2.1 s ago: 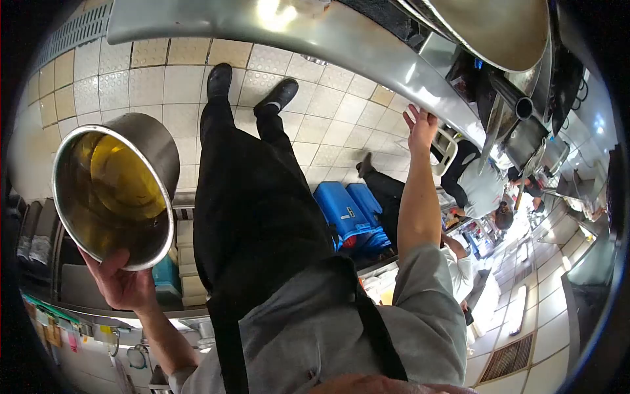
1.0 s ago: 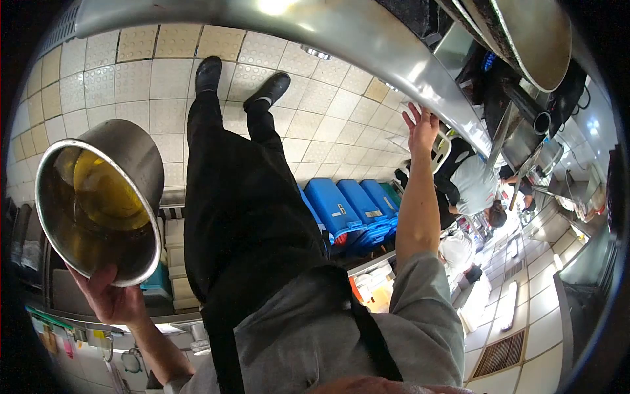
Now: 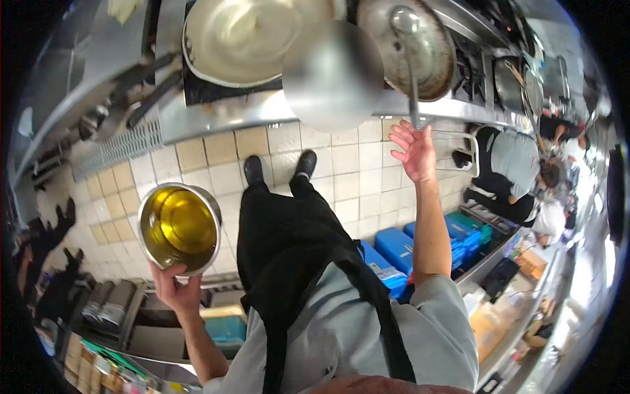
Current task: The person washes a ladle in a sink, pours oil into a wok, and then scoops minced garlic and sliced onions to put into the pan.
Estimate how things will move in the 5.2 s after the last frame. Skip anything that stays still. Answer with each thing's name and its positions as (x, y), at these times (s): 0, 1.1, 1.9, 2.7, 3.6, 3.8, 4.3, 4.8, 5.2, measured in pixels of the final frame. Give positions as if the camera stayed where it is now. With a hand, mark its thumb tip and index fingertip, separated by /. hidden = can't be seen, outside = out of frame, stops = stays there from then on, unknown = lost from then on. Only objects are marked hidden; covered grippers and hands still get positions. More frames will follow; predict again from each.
steel pot of oil: (179, 229) (483, 34) (485, 19) (476, 20) outside (480, 1) (489, 25) (531, 233) (465, 341)
long steel ladle: (411, 69) (477, 119) (455, 135) (437, 179) (422, 180) (422, 181) (414, 207) (387, 266) (340, 306)
left hand: (193, 264)/(180, 266) (447, 83)/(457, 54) (452, 21)/(453, 1) (442, 21)/(445, 3) outside outside (448, 5)/outside (522, 205)/(531, 205) (466, 326)/(473, 327)
right hand: (427, 127)/(403, 125) (476, 164)/(467, 157) (451, 180)/(441, 172) (428, 211)/(420, 203) (415, 210)/(407, 204) (414, 212)/(406, 205) (405, 232)/(399, 229) (374, 286)/(371, 283) (333, 316)/(330, 316)

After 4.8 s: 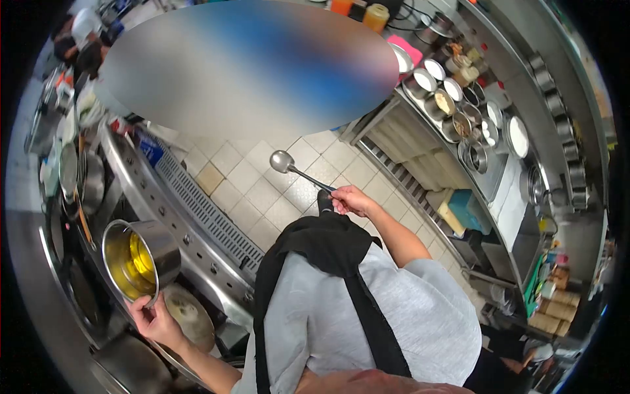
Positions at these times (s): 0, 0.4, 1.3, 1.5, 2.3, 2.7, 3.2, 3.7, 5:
steel pot of oil: (140, 260) (321, 51) (424, 25) (422, 30) (414, 42) (414, 42) (414, 42) hidden hidden
long steel ladle: (308, 178) (386, 159) (413, 168) (413, 169) (438, 217) (496, 239) (521, 239) (495, 310) (544, 309)
left hand: (156, 294)/(148, 299) (292, 94)/(282, 85) (421, 32)/(415, 26) (419, 37)/(413, 30) (467, 76)/(466, 77) (496, 213)/(486, 216) (515, 246)/(509, 247) (527, 273)/(521, 271) (534, 256)/(530, 255)
right hand: (334, 194)/(332, 200) (395, 176)/(395, 182) (412, 185)/(407, 185) (410, 188)/(405, 187) (426, 224)/(424, 218) (481, 246)/(479, 240) (509, 248)/(507, 243) (491, 307)/(489, 305) (539, 304)/(538, 303)

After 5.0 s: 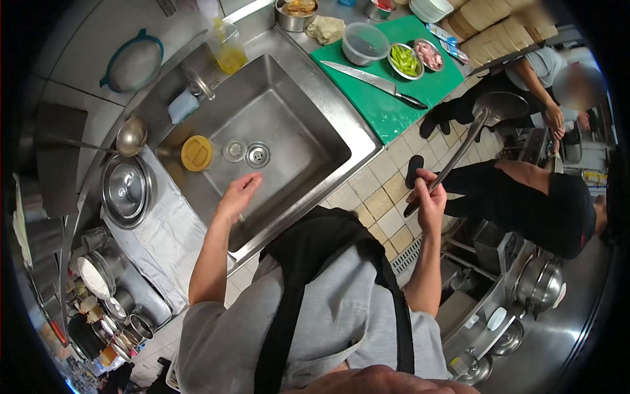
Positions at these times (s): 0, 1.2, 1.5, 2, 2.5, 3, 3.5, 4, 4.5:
long steel ladle: (458, 156) (447, 55) (455, 59) (460, 53) (238, 164) (182, 229) (235, 144) (425, 117) (442, 115)
steel bowl of green peppers: (405, 61) (416, 53) (417, 54) (373, 88) (195, 276) (170, 281) stops
steel bowl of raw meat: (428, 55) (434, 50) (438, 55) (444, 72) (254, 210) (197, 253) (191, 260) stops
left hand: (259, 179)/(261, 177) (405, 67)/(393, 64) (404, 68)/(396, 61) (372, 114)/(350, 104) (209, 287)/(203, 286) (192, 294)/(192, 297) (212, 266)/(208, 259) (344, 70)/(336, 71) (365, 41)/(359, 43)
right hand: (421, 178)/(419, 173) (440, 63)/(441, 64) (445, 69)/(446, 69) (455, 79)/(453, 77) (266, 192)/(262, 187) (204, 246)/(205, 243) (264, 172)/(262, 166) (415, 144)/(412, 143) (433, 136)/(431, 136)

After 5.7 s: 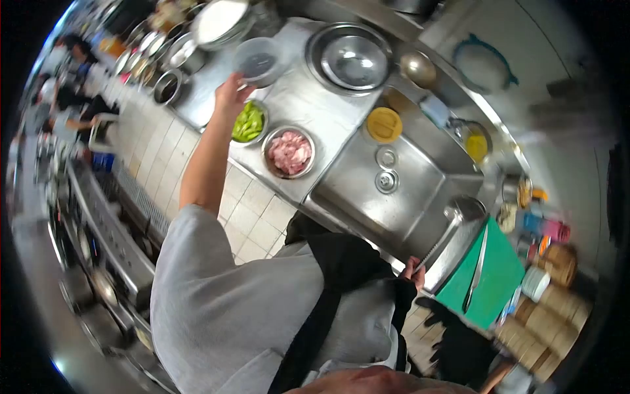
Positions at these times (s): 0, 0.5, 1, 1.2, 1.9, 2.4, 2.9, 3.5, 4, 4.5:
long steel ladle: (438, 243) (405, 277) (317, 354) (279, 355) (228, 322) (191, 261) (161, 188) (140, 175) (182, 142) (191, 98)
left hand: (238, 74)/(242, 74) (306, 85)/(292, 66) (395, 323)/(409, 322) (358, 325)/(368, 324) (365, 330)/(369, 327) (275, 344)/(278, 343) (223, 302)/(226, 303) (140, 248)/(141, 251) (62, 110)/(64, 98) unknown
right hand: (410, 262)/(412, 260) (375, 296)/(377, 295) (295, 346)/(298, 347) (272, 346)/(275, 346) (231, 316)/(230, 311) (200, 261)/(203, 258) (171, 197)/(172, 190) (148, 204)/(153, 192) (184, 178)/(189, 162) (183, 150)/(199, 123)

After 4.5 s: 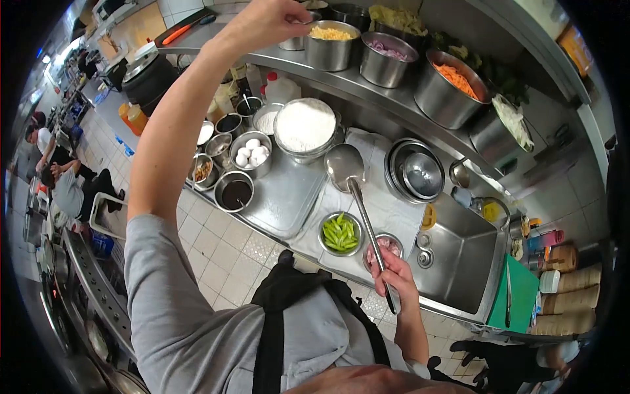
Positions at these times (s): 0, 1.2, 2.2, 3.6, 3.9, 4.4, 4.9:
long steel ladle: (367, 225) (347, 202) (332, 211) (328, 209) (327, 213) (327, 218) (331, 224)
handful of minced garlic: hidden hidden (327, 27) (318, 85) (313, 157) (320, 175) (320, 172)
left hand: (306, 27)/(307, 15) (325, 35)/(341, 26) (329, 26)/(334, 20) (326, 78)/(331, 77) (312, 159)/(314, 159) (314, 180)/(326, 167) (314, 174)/(322, 167)
right hand: (382, 274)/(373, 247) (356, 247)/(352, 229) (344, 245)/(338, 235) (344, 238)/(335, 229) (341, 238)/(334, 229) (334, 242)/(329, 226) (335, 251)/(331, 232)

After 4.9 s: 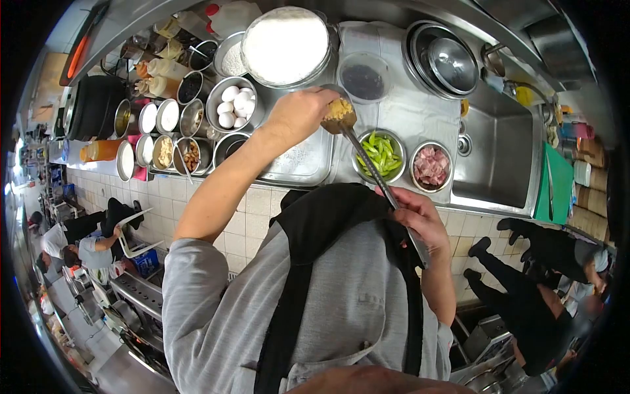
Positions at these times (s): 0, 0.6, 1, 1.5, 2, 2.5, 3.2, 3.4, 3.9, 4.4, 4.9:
long steel ladle: (378, 177) (387, 174) (391, 168) (401, 164) (391, 152) (390, 151) (399, 153) stops
handful of minced garlic: (338, 108) (353, 107) (352, 100) (367, 94) (355, 89) (357, 88) (373, 88) stops
left hand: (328, 111)/(335, 98) (337, 115)/(346, 104) unknown
right hand: (394, 216)/(381, 188) (411, 213)/(395, 184) (411, 206)/(398, 185) (422, 200)/(404, 180) (413, 195)/(399, 174) (411, 196)/(400, 173) (416, 195)/(403, 175) (414, 191)/(402, 174) stops

